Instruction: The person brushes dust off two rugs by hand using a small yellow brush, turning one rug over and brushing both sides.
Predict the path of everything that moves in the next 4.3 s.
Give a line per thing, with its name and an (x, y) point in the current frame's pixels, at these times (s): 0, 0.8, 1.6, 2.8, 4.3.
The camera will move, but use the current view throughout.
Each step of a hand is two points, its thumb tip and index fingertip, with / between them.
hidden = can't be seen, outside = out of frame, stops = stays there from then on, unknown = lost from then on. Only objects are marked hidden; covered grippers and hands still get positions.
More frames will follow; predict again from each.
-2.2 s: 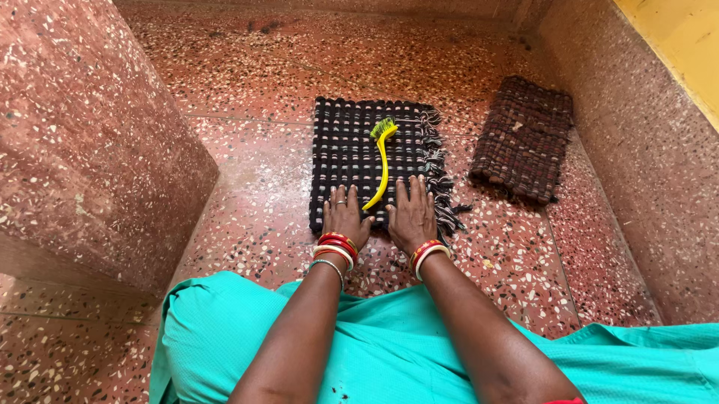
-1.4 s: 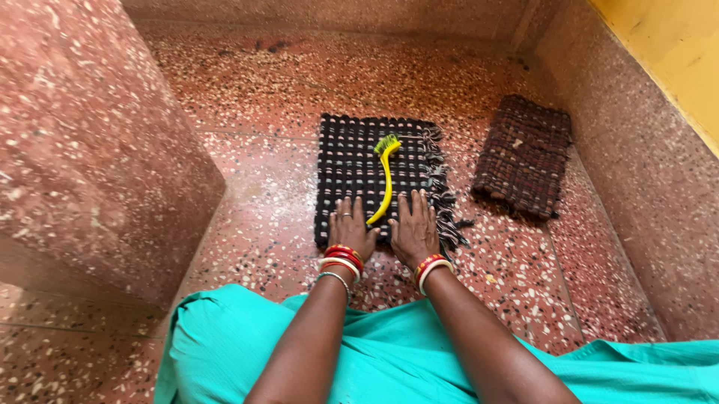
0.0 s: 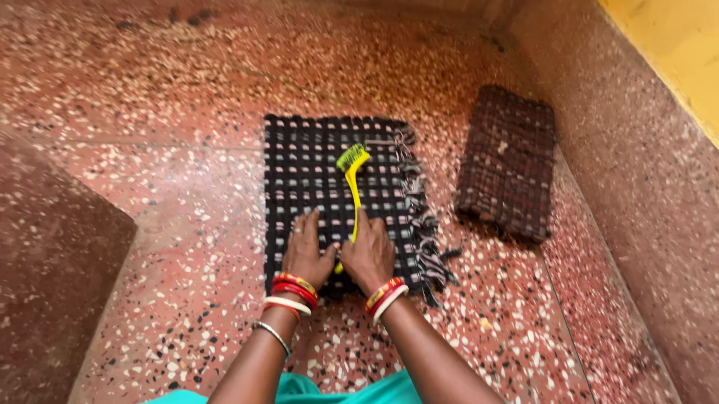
yellow brush with green bristles: (355, 196) (396, 187) (342, 172) (365, 226) (386, 217)
black woven rug with white specks and fringe: (340, 202) (338, 194) (321, 203) (284, 213) (270, 229)
left hand: (335, 246)/(313, 209) (353, 247)/(340, 220) (257, 186)/(243, 178) (300, 254)/(277, 213) (316, 267)/(288, 220)
right hand: (348, 244)/(363, 211) (401, 221)/(420, 208) (356, 201)/(362, 194) (401, 189)/(406, 201) (408, 249)/(401, 208)

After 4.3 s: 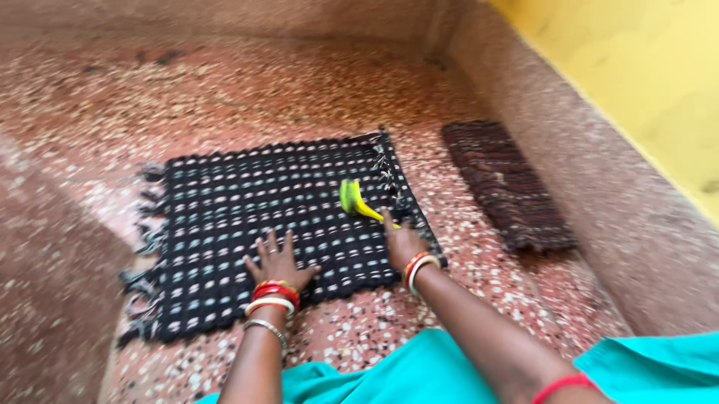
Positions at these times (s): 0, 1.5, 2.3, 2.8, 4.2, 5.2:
yellow brush with green bristles: (375, 215) (334, 120) (345, 171) (358, 164) (366, 157) (369, 170)
black woven rug with white specks and fringe: (281, 232) (218, 193) (293, 217) (291, 210) (274, 199) (277, 197)
left hand: (319, 269)/(287, 231) (279, 219)/(249, 190) (299, 186)/(284, 168) (301, 189)/(279, 172) (322, 213)/(300, 182) (320, 211)/(297, 182)
right hand: (398, 242)/(386, 206) (354, 129)/(350, 129) (348, 175)/(338, 171) (365, 167)/(347, 164) (374, 168)/(355, 162) (384, 180)/(361, 174)

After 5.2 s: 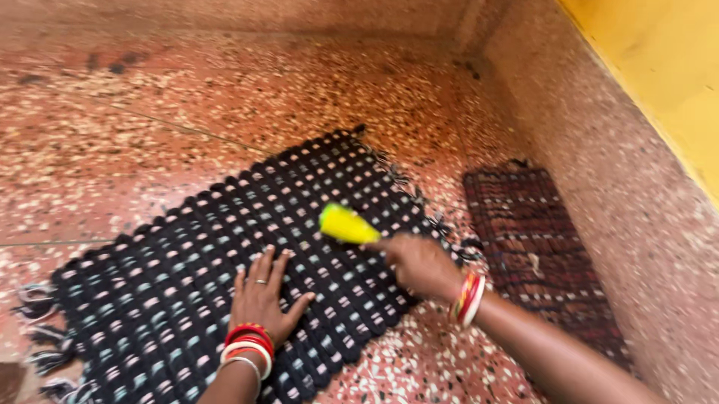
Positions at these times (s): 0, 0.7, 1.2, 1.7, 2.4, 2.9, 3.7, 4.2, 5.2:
yellow brush with green bristles: (384, 242) (457, 202) (439, 201) (452, 202) (424, 224) (441, 192) (308, 230) (364, 203) (408, 213)
black woven rug with white specks and fringe: (249, 275) (253, 280) (202, 269) (250, 249) (226, 240) (290, 234) (221, 247) (206, 247) (257, 262)
left hand: (310, 296)/(282, 250) (303, 281)/(265, 245) (300, 275)/(263, 240) (303, 289)/(285, 243) (311, 261)/(288, 234) (269, 300)/(271, 237) (316, 264)/(272, 238) (300, 271)/(255, 235) (304, 270)/(248, 235)
right hand: (405, 262)/(373, 247) (457, 203)/(454, 193) (447, 204)/(428, 191) (459, 217)/(439, 208) (429, 236)/(419, 225) (449, 200)/(434, 186) (313, 246)/(287, 224) (367, 210)/(347, 193) (416, 220)/(400, 209)

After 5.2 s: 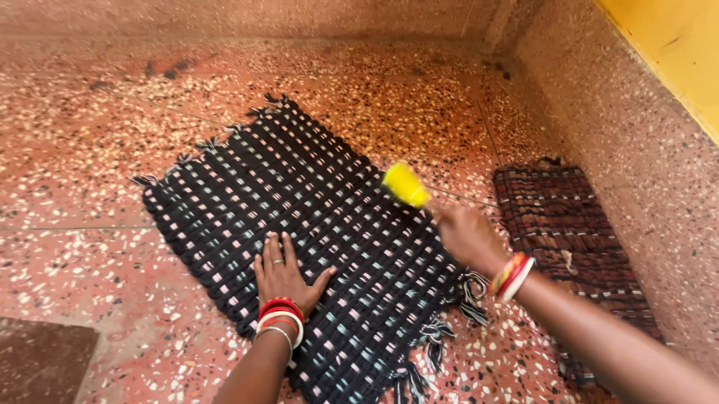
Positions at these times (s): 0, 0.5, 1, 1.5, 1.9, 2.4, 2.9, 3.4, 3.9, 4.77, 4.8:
yellow brush with green bristles: (436, 212) (492, 242) (494, 316) (513, 324) (568, 344) (513, 313) (485, 321) (501, 311) (442, 303) (420, 320) (431, 307)
black woven rug with white specks and fringe: (309, 244) (313, 287) (250, 320) (275, 339) (309, 372) stops
left hand: (333, 266)/(280, 231) (369, 348)/(358, 285) (293, 350)/(291, 312) (355, 352)/(320, 316) (362, 357)/(327, 319) (372, 383)/(333, 341) outside/(353, 379) (332, 349)/(294, 311) (342, 377)/(307, 334) (323, 332)/(282, 296) (322, 333)/(282, 296)
right hand: (444, 219)/(428, 209) (493, 249)/(476, 236) (498, 327)/(482, 315) (525, 339)/(504, 320) (571, 357)/(541, 329) (508, 324)/(488, 303) (474, 331)/(454, 315) (491, 327)/(473, 300) (448, 320)/(427, 302) (424, 334)/(411, 322) (429, 331)/(419, 319)

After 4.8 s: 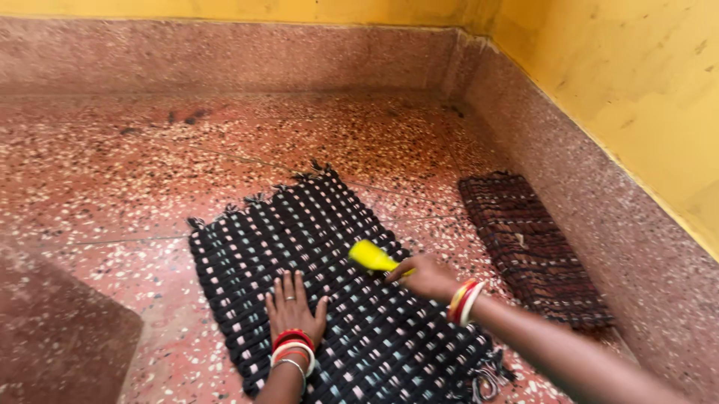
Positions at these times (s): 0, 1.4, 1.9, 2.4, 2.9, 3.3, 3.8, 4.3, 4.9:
yellow brush with green bristles: (403, 269) (323, 271) (345, 244) (346, 236) (353, 223) (384, 205) (374, 204) (365, 192) (363, 176)
left hand: (325, 298)/(293, 273) (310, 293)/(274, 272) (310, 290)/(274, 268) (313, 284)/(278, 261) (311, 278)/(276, 256) stops
right hand: (403, 285)/(396, 280) (330, 269)/(318, 261) (348, 249)/(338, 241) (354, 246)/(345, 236) (352, 229)/(348, 221) (382, 206)/(380, 201) (374, 204)/(371, 195) (360, 194)/(362, 195) (354, 176)/(361, 181)

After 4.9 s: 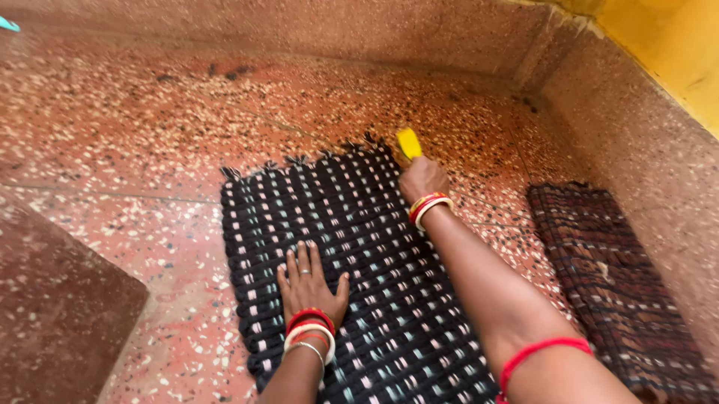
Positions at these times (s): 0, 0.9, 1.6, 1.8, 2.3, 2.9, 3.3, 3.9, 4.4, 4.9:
yellow brush with green bristles: (418, 164) (411, 218) (454, 242) (416, 278) (442, 302) (463, 279) (424, 293) (476, 278) (500, 270) (512, 282)
left hand: (343, 273)/(305, 242) (345, 263)/(310, 233) (363, 280)/(325, 237) (365, 297)/(336, 247) (360, 303)/(339, 267) (371, 292)/(328, 249) (357, 279)/(315, 238) (356, 282)/(314, 242) (360, 316)/(335, 255) (365, 312)/(336, 256)
right hand: (407, 162)/(413, 170) (419, 224)/(406, 212) (451, 249)/(443, 234) (428, 288)/(407, 271) (454, 316)/(429, 298) (474, 291)/(449, 275) (443, 303)/(414, 285) (488, 292)/(461, 275) (499, 282)/(482, 268) (517, 305)/(494, 282)

